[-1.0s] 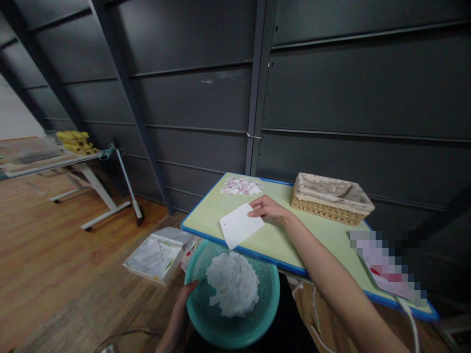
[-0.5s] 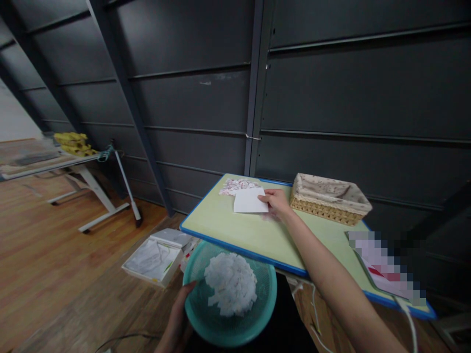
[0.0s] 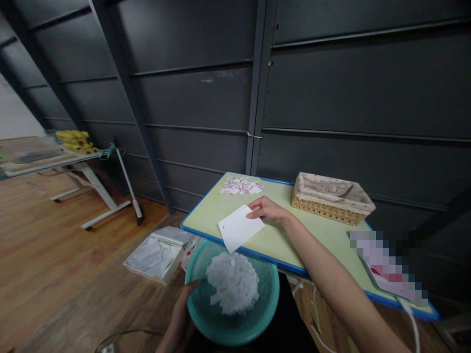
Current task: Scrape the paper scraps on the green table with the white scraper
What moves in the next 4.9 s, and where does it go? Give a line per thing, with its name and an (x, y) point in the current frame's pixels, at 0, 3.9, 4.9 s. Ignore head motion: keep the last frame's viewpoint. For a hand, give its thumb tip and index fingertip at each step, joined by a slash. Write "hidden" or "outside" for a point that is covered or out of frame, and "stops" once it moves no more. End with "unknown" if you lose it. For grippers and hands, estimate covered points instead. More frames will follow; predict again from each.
white scraper card: (240, 227) (264, 195) (262, 198)
left hand: (199, 283)/(201, 271) (206, 292)/(212, 288) (206, 290)/(212, 286)
right hand: (249, 219)/(244, 215) (275, 188)/(272, 186) (271, 191)/(270, 191)

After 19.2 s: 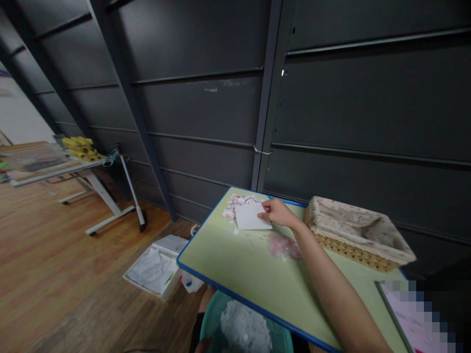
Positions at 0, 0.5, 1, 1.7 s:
white scraper card: (252, 217) (251, 217) (243, 246) (239, 251)
right hand: (262, 216)/(272, 215) (259, 217)/(269, 216) (253, 240)/(262, 233) (251, 246)/(257, 240)

